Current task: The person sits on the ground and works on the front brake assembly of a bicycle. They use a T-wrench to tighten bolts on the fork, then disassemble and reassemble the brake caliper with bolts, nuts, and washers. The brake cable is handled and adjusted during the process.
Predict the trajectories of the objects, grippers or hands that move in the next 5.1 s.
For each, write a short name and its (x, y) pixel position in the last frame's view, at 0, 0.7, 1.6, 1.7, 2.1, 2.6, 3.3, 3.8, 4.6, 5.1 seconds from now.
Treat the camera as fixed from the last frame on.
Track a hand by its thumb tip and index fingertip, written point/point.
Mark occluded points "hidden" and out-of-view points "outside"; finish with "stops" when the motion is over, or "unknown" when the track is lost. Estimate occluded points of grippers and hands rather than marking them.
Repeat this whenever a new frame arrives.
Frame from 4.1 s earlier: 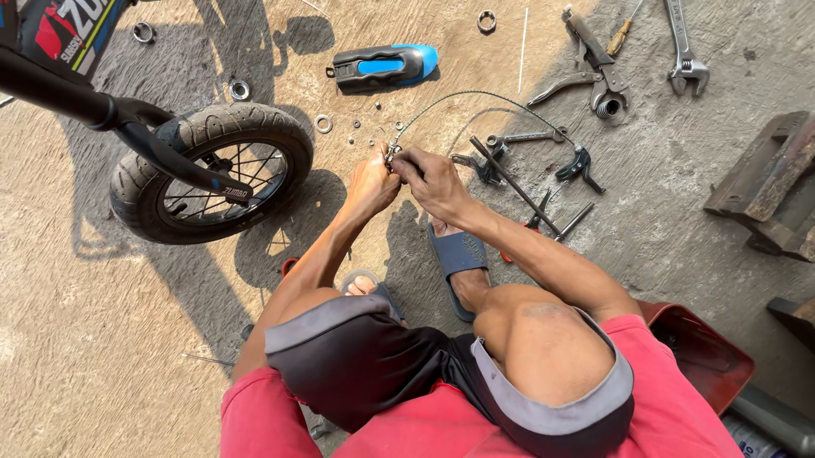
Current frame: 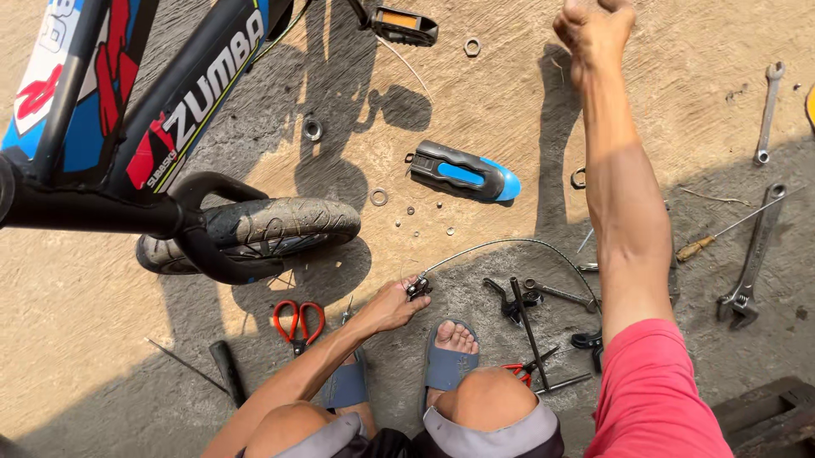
brake cable with black lever: (541, 244) (556, 254) (549, 244) (549, 249) (546, 262) (544, 255) (623, 238) (656, 262) stops
black C-shaped brake caliper arm: (415, 291) (417, 288) (413, 308) (410, 317) (399, 325) (403, 312) (377, 396) (359, 331) (371, 314) (370, 308)
black Y-shaped brake caliper arm: (419, 286) (420, 283) (430, 271) (427, 273) (423, 286) (423, 279) (400, 364) (379, 293) (378, 273) (376, 278)
metal bearing cup ring: (312, 130) (379, 128) hidden hidden hidden hidden hidden hidden hidden hidden
left hand: (430, 299)/(422, 289) (431, 295)/(423, 291) (427, 292)/(436, 276) (428, 296)/(440, 279) (417, 310)/(427, 287) (416, 289)/(417, 269) (406, 379)/(399, 388) (388, 302)/(383, 310) (390, 275)/(384, 286) (382, 286)/(379, 294)
right hand: outside (377, 110)/(373, 100) (443, 292)/(445, 275) (438, 294)/(442, 275) (434, 295)/(438, 287) (421, 294)/(424, 287) (512, 242)/(499, 239) (566, 87)/(573, 85) (457, 136)/(453, 124) unknown

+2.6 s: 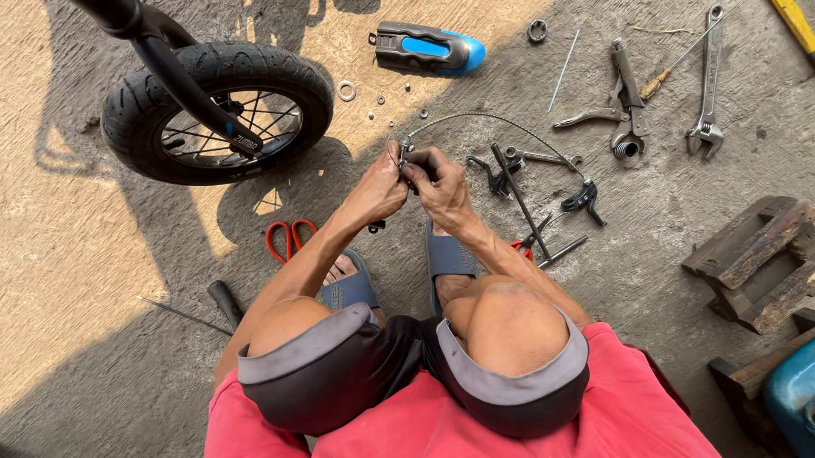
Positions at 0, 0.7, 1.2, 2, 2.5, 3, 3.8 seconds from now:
brake cable with black lever: (517, 125) (586, 89) (623, 110) stops
black C-shaped brake caliper arm: (392, 197) (382, 252) (353, 225) (362, 212) (361, 212) (365, 213) (364, 221)
black Y-shaped brake caliper arm: (405, 158) (398, 217) (365, 184) (360, 170) (360, 183) (366, 182) (367, 182)
left hand: (401, 174)/(397, 155) (406, 224)/(403, 245) (376, 188)/(373, 203) (373, 167)/(370, 185) (368, 187)/(367, 199) (373, 186)/(373, 200) (375, 188)/(376, 202)
right hand: (406, 167)/(408, 162) (482, 99)/(469, 98) outside outside unknown

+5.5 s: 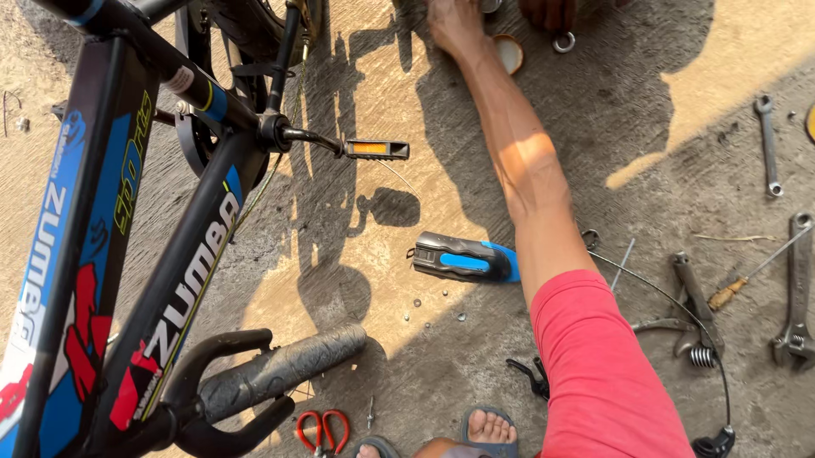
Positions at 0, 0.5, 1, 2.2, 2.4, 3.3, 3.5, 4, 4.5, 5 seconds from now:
black C-shaped brake caliper arm: hidden outside outside outside (408, 451) (359, 417) (372, 414) outside outside (377, 442)
black Y-shaped brake caliper arm: hidden outside (316, 453) (428, 362) (420, 357) (412, 356) stops
silver brake pivot bolt: hidden hidden hidden hidden hidden (375, 402) (414, 387) (454, 382) stops
left hand: (332, 422)/(327, 403) outside/(327, 453) outside (435, 375)/(425, 361) (426, 368)/(419, 355) (351, 365)/(358, 351) (356, 368)/(365, 359) (417, 386)/(424, 380) (375, 392)/(393, 383) (359, 407)/(368, 387)

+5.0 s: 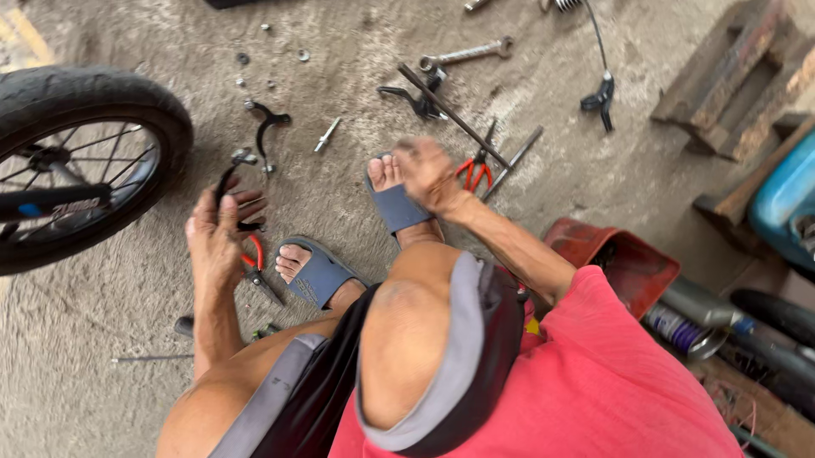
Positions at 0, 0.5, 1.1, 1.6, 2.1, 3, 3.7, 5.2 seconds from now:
black C-shaped brake caliper arm: (225, 184) (268, 184) (254, 215) (265, 189) (125, 280) stops
silver brake pivot bolt: (327, 135) (327, 135) (327, 135) (318, 141) (282, 129) (247, 150) (244, 158) (250, 156)
wire brake return spring: hidden hidden hidden (303, 141) (258, 92) (232, 110) (264, 177) (271, 163)
left hand: (230, 195)/(237, 178) (255, 169)/(258, 159) (300, 180)/(303, 172) (278, 180)/(278, 175) (286, 140)/(285, 118) (245, 140)/(233, 127) (233, 143)/(227, 131) (237, 146)/(240, 137)
right hand: (401, 163)/(393, 150) (517, 126)/(507, 114) (380, 97)/(376, 94) (342, 123)/(334, 119) (303, 135)/(295, 126) (285, 115)/(279, 121) (295, 146)/(295, 144) (283, 157)/(281, 147)

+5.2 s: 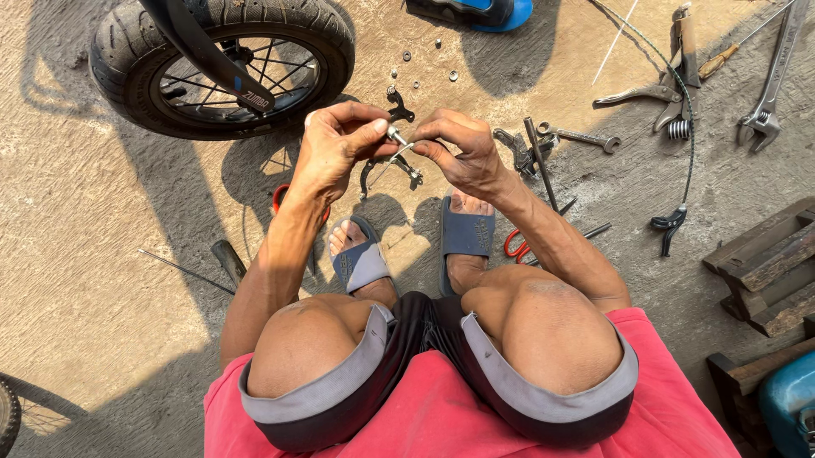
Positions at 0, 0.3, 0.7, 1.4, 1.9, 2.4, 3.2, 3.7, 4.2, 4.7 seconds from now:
black C-shaped brake caliper arm: (386, 159) (386, 159) (386, 159) (386, 159) (386, 159) (386, 159) (386, 159) (380, 172) (354, 180) (311, 180)
silver brake pivot bolt: (396, 135) (372, 105) (403, 120) (410, 116) (402, 115) (412, 132) (341, 122) (331, 142) (346, 137) (366, 133)
wire brake return spring: (401, 149) (423, 114) (395, 96) (409, 85) (404, 80) (426, 99) (359, 96) (350, 121) (358, 123) (351, 162)
left hand: (384, 123)/(386, 118) (363, 102)/(364, 97) (388, 113)/(389, 108) (393, 116)/(391, 108) (398, 124)/(385, 106) (403, 137)/(399, 126) (338, 130)/(337, 119) (329, 149)/(328, 140) (346, 141)/(345, 133) (365, 137)/(364, 127)
right hand: (413, 149)/(418, 140) (427, 137)/(434, 133) (399, 147)/(401, 137) (402, 133)/(415, 132) (402, 141)/(406, 131) (418, 119)/(412, 117) (407, 126)/(405, 126) (409, 161)/(406, 154) (431, 124)/(428, 117) (414, 128)/(413, 118)

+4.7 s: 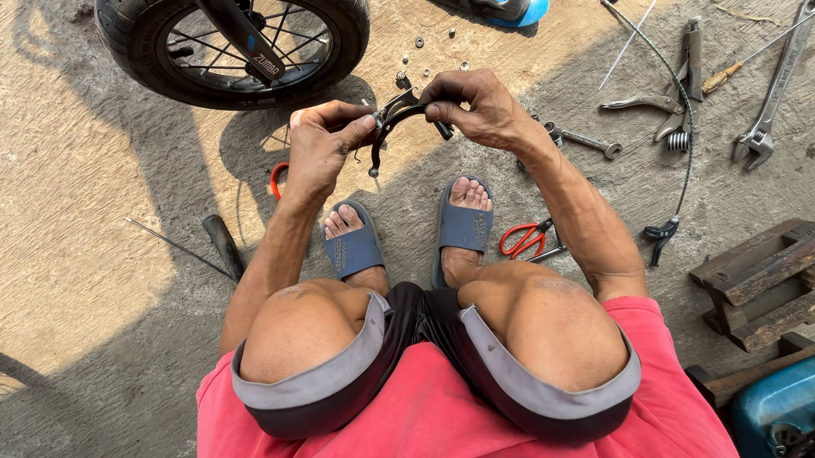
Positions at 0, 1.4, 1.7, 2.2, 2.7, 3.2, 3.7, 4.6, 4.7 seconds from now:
black C-shaped brake caliper arm: (401, 114) (397, 110) (398, 109) (398, 106) (400, 105) (408, 104) (406, 97) (401, 99) (400, 101)
left hand: (374, 121)/(374, 111) (386, 126)/(387, 118) (387, 127)/(389, 118) (387, 123)/(387, 114) (383, 117)/(383, 108) stops
right hand: (424, 117)/(424, 106) (424, 100)/(420, 94) (420, 96)/(415, 86) (423, 96)/(420, 86) (425, 95)/(424, 86) (427, 87)/(426, 79) (423, 87)/(421, 78) (423, 102)/(431, 83) (421, 106)/(422, 82)

